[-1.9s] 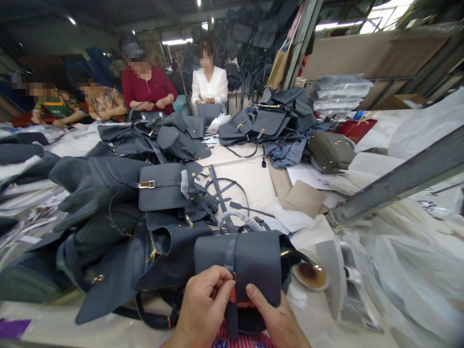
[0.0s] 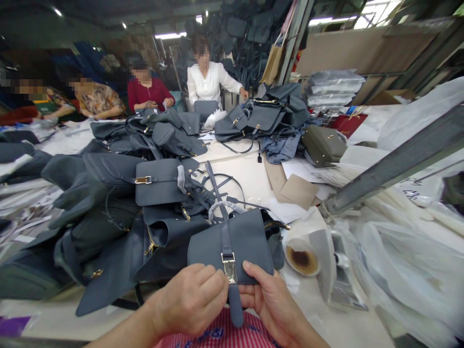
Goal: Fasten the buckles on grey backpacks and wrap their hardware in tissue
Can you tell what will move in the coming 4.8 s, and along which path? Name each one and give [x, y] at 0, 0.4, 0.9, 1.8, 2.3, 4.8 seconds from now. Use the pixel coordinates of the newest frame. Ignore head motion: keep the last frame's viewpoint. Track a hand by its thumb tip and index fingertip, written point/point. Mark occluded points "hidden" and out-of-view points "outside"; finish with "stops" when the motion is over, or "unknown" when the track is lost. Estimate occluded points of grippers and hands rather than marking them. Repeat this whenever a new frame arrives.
left hand: [225, 299]/[226, 297] [227, 287]/[218, 295] [227, 272]/[227, 282] [177, 199]/[167, 173] [154, 320]/[168, 279] [229, 287]/[224, 305]
right hand: [240, 260]/[241, 263] [239, 262]/[243, 263] [238, 260]/[238, 259] [243, 261]/[240, 261] [243, 294]/[228, 264] unknown

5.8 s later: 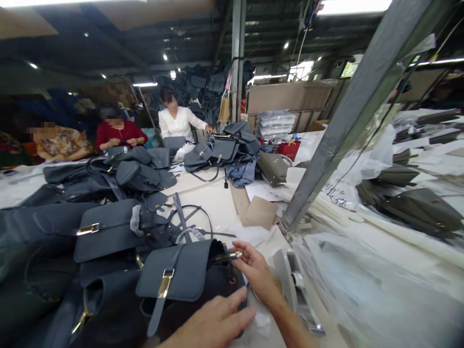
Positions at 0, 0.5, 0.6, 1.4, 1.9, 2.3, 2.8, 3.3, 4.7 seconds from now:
grey backpack with gold buckle: [190, 285] [194, 289] [193, 290] [188, 291] [192, 297] [184, 302] [183, 307] [183, 312] [188, 301]
left hand: [233, 347]/[251, 320] [223, 261]/[236, 259] [226, 259]/[236, 259] [237, 270]/[238, 277] [237, 253]/[235, 265] [240, 283]/[240, 291] [247, 288]/[244, 301] [245, 295]/[250, 302] [252, 283]/[252, 251]
right hand: [230, 263]/[229, 246] [230, 263]/[230, 264] [232, 265]/[233, 266] [234, 271]/[235, 281] [235, 276]/[234, 283] [243, 284]/[246, 289] [256, 292]/[253, 299] [256, 295]/[255, 302] [255, 295]/[255, 293]

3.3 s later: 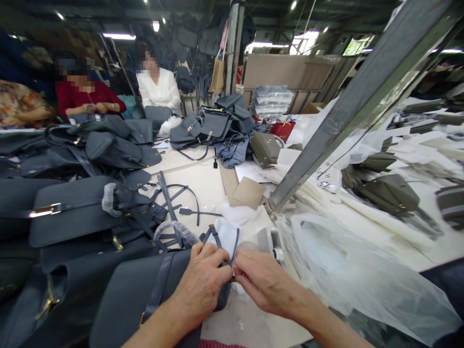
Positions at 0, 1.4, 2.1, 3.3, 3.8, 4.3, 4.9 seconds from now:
grey backpack with gold buckle: [161, 296] [165, 288] [164, 291] [162, 289] [160, 286] [157, 289] [157, 288]
left hand: [228, 274]/[232, 280] [236, 266]/[238, 233] [230, 279]/[237, 297] [222, 277]/[220, 292] [224, 270]/[221, 287] [220, 264]/[221, 284] [219, 255]/[216, 276]
right hand: [239, 275]/[237, 281] [238, 277]/[238, 274] [238, 282]/[240, 288] [250, 264]/[249, 275] [229, 269]/[224, 264] [229, 261]/[223, 273] [220, 257]/[215, 266]

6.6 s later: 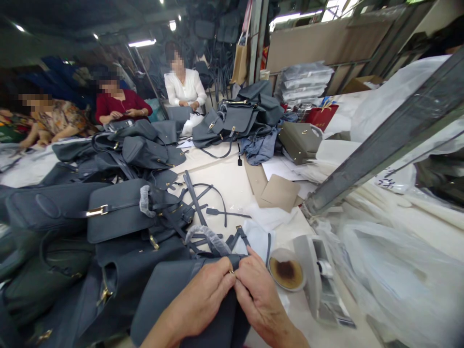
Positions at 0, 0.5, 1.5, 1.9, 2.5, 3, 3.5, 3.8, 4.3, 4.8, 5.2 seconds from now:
grey backpack with gold buckle: [190, 302] [187, 307] [189, 309] [190, 315] [191, 316] [191, 315] [191, 317] [190, 315] [191, 316] [189, 318] [188, 321]
left hand: [235, 272]/[231, 290] [230, 272]/[231, 290] [232, 276]/[226, 297] [237, 280]/[226, 292] [240, 280]/[231, 291] [237, 286]/[230, 290] [236, 282]/[229, 289] [237, 286]/[235, 283] [229, 283]/[231, 293] [227, 284]/[228, 280] [229, 281]/[231, 278]
right hand: [239, 279]/[239, 293] [235, 279]/[235, 294] [236, 285]/[235, 301] [237, 288]/[239, 305] [239, 288]/[242, 304] [239, 286]/[242, 302] [239, 286]/[240, 301] [239, 284]/[236, 297] [236, 283]/[236, 300] [230, 280]/[232, 298] [232, 280]/[232, 298]

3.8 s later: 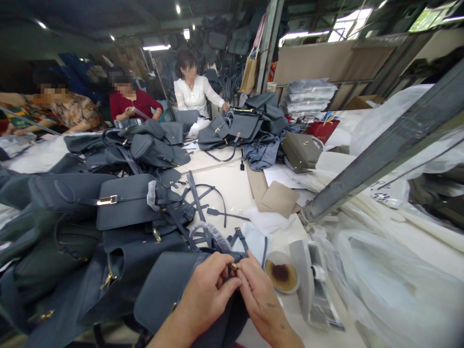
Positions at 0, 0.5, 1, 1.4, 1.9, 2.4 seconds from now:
left hand: [236, 276]/[234, 273] [229, 273]/[230, 282] [226, 274]/[227, 272] [229, 272]/[230, 270] [227, 266]/[226, 266] [222, 266]/[221, 277]

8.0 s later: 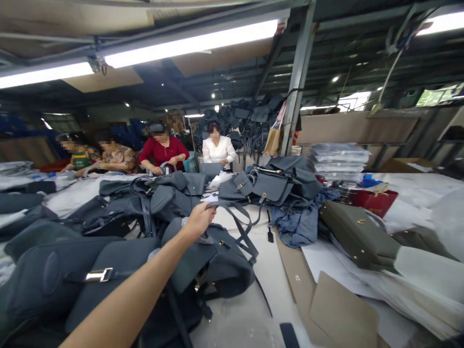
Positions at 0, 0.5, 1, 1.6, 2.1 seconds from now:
grey backpack with gold buckle: [209, 263] outside hidden hidden hidden
left hand: [218, 206]/[217, 216] [226, 224]/[209, 246] unknown

